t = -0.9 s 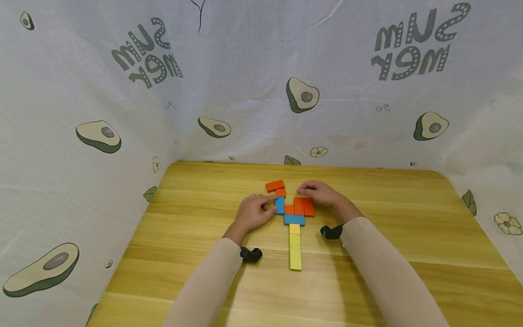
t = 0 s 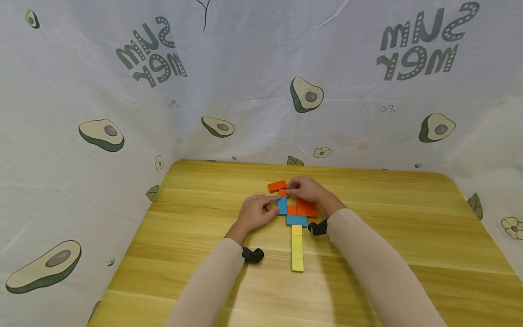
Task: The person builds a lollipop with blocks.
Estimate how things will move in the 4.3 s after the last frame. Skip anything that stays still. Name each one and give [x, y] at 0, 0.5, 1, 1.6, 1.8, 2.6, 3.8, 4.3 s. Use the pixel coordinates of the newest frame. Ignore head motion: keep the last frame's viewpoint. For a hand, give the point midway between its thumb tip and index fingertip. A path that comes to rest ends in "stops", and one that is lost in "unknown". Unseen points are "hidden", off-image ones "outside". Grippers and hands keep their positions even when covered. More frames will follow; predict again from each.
small red square block: [284, 193] [288, 193] [290, 192] [290, 193] [291, 192] [292, 194] [292, 202] [293, 203]
right hand: [296, 192] [301, 192] [305, 192] [303, 190] [301, 192] [302, 195] [302, 201] [311, 192]

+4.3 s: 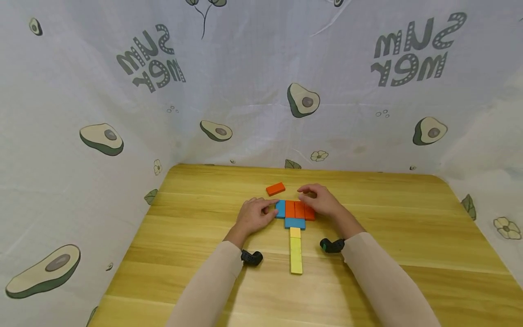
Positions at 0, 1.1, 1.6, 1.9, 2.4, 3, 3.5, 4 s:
red rectangular block: [275, 189] [275, 189] [276, 188] [277, 188] [286, 192] [290, 193] [295, 196] [296, 197]
left hand: [289, 207] [285, 199] [279, 191] [279, 192] [288, 191] [292, 192] [297, 194] [297, 195]
right hand: [308, 195] [322, 211] stops

